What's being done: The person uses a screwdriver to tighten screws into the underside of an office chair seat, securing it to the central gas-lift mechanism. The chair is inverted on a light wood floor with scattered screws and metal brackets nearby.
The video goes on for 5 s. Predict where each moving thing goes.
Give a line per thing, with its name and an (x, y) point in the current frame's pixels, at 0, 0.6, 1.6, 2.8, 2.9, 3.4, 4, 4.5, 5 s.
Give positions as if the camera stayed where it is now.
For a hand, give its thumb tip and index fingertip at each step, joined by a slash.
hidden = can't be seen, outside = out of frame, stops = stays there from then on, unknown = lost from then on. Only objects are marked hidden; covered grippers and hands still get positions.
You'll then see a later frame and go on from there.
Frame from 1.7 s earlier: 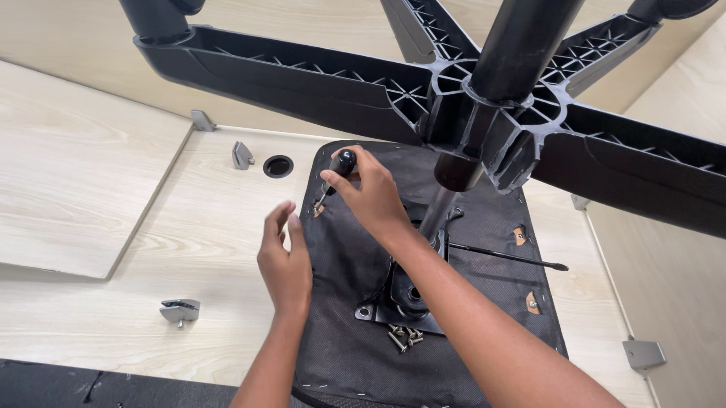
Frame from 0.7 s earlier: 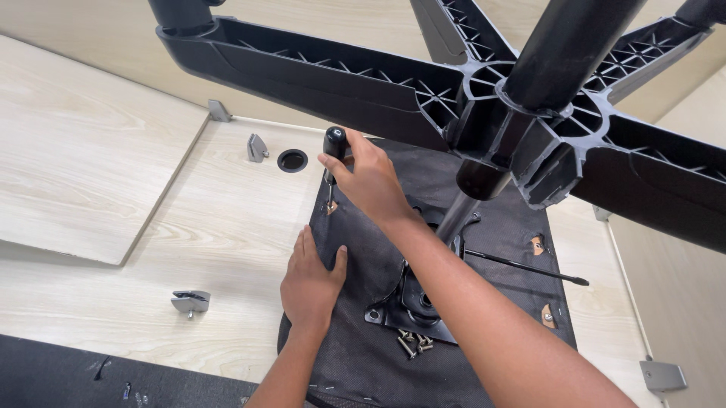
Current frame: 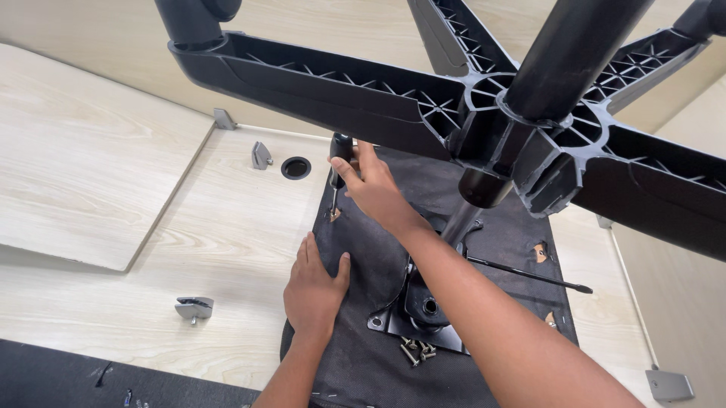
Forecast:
right hand: (333, 157)/(344, 142) (315, 162)/(327, 142) (328, 165)/(343, 148) (332, 161)/(348, 146) (335, 162)/(349, 146) (339, 157)/(348, 135) (338, 161)/(350, 144) (338, 159)/(342, 138) (335, 163)/(348, 143)

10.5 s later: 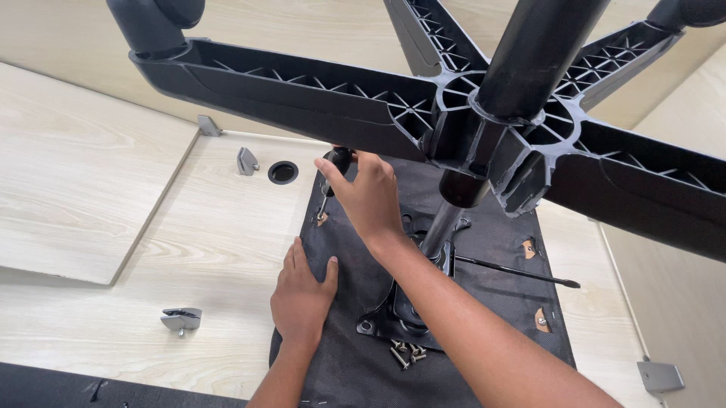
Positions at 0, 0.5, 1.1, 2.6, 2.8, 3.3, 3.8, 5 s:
right hand: (322, 165)/(337, 179) (326, 160)/(331, 153) (314, 160)/(330, 150) (316, 169)/(332, 146) (321, 168)/(328, 143) (322, 166)/(339, 159) (321, 174)/(335, 147) (318, 165)/(334, 163)

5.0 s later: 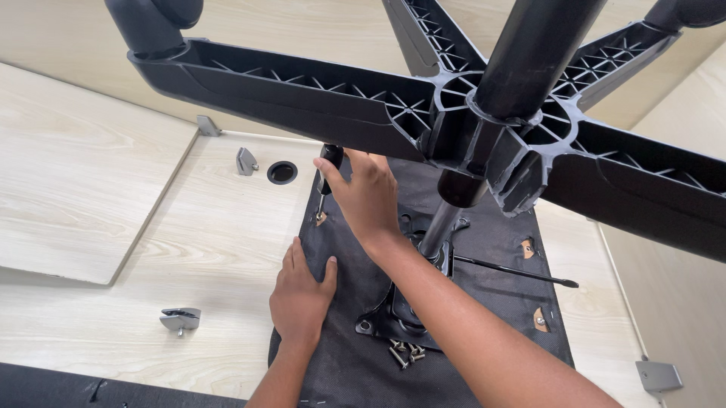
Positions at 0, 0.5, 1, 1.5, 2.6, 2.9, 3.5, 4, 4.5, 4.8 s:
right hand: (317, 165)/(333, 162) (315, 163)/(333, 178) (327, 153)/(337, 165) (328, 160)/(340, 151) (312, 160)/(331, 165) (325, 154)/(340, 159) (324, 163)/(341, 169) (325, 159)/(334, 146) (323, 159)/(332, 149) (322, 159)/(334, 156)

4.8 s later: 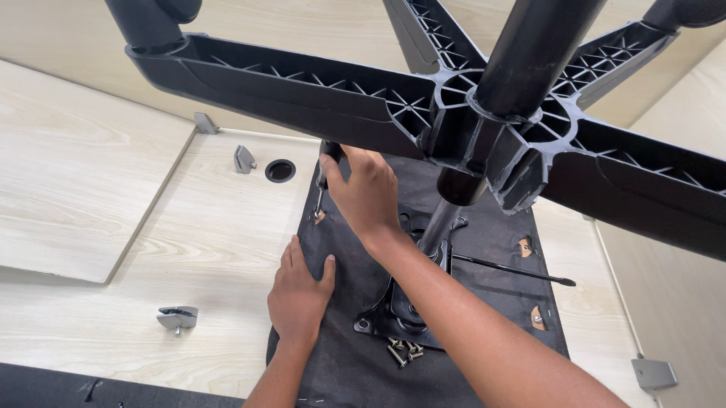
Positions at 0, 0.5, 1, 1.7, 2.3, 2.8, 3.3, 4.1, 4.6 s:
right hand: (322, 156)/(333, 154) (315, 156)/(326, 164) (320, 160)/(333, 138) (316, 161)/(333, 159) (321, 158)/(333, 155) (320, 149)/(325, 146) (324, 155)/(332, 141) (324, 158)/(339, 165) (319, 155)/(324, 146)

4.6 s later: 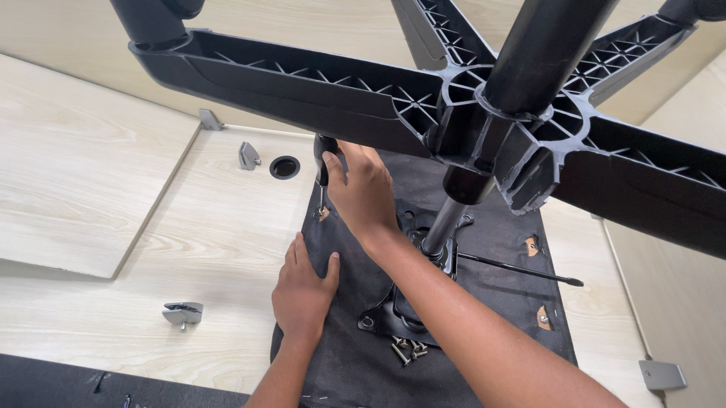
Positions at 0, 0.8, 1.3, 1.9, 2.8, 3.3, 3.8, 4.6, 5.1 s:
right hand: (323, 151)/(329, 142) (317, 157)/(333, 158) (321, 153)/(338, 165) (313, 157)/(327, 153) (311, 154)/(327, 165) (316, 156)/(331, 148) (315, 156)/(330, 171) (313, 150)/(327, 168) (310, 151)/(322, 154)

